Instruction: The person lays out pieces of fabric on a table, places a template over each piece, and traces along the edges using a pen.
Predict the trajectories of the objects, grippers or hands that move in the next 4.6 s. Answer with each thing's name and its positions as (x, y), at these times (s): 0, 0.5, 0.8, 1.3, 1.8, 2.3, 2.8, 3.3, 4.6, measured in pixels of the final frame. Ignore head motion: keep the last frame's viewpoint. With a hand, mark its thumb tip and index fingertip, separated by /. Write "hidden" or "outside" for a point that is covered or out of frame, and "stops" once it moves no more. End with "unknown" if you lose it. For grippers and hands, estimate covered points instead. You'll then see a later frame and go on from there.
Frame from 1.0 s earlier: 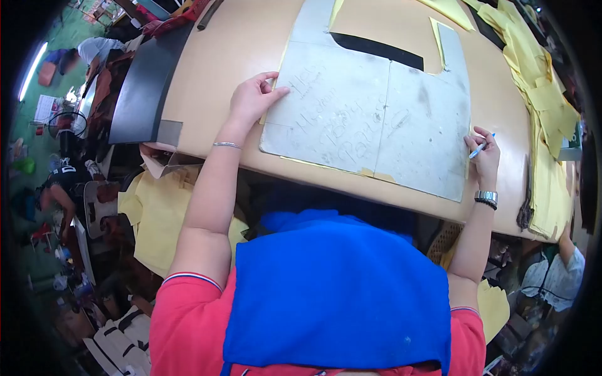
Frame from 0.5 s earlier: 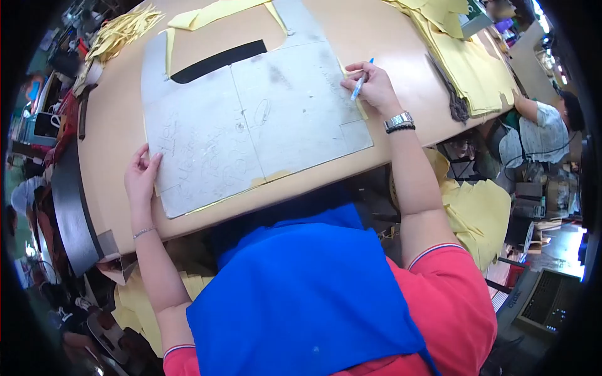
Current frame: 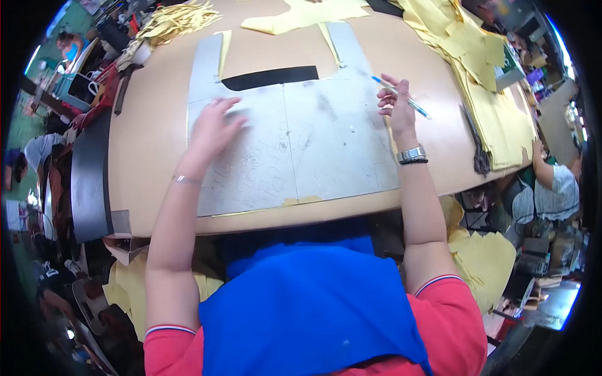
blue and white pen: (402, 97) (314, 69) (310, 74) (358, 57) (368, 63) (374, 62) (242, 61) (238, 65) (102, 260)
left hand: (241, 119)/(235, 100) (270, 108)/(267, 87) (270, 109)/(266, 88) (270, 109)/(269, 92) (234, 114)/(222, 97) (231, 115)/(220, 97) (231, 115)/(219, 96) (231, 115)/(218, 96) (90, 260)/(86, 260)
right hand: (398, 79)/(379, 82) (294, 75)/(296, 74) (290, 82)/(293, 81) (334, 57)/(333, 58) (348, 63)/(351, 66) (353, 58)/(353, 59) (225, 72)/(229, 71) (223, 77)/(227, 77) (395, 139)/(394, 140)

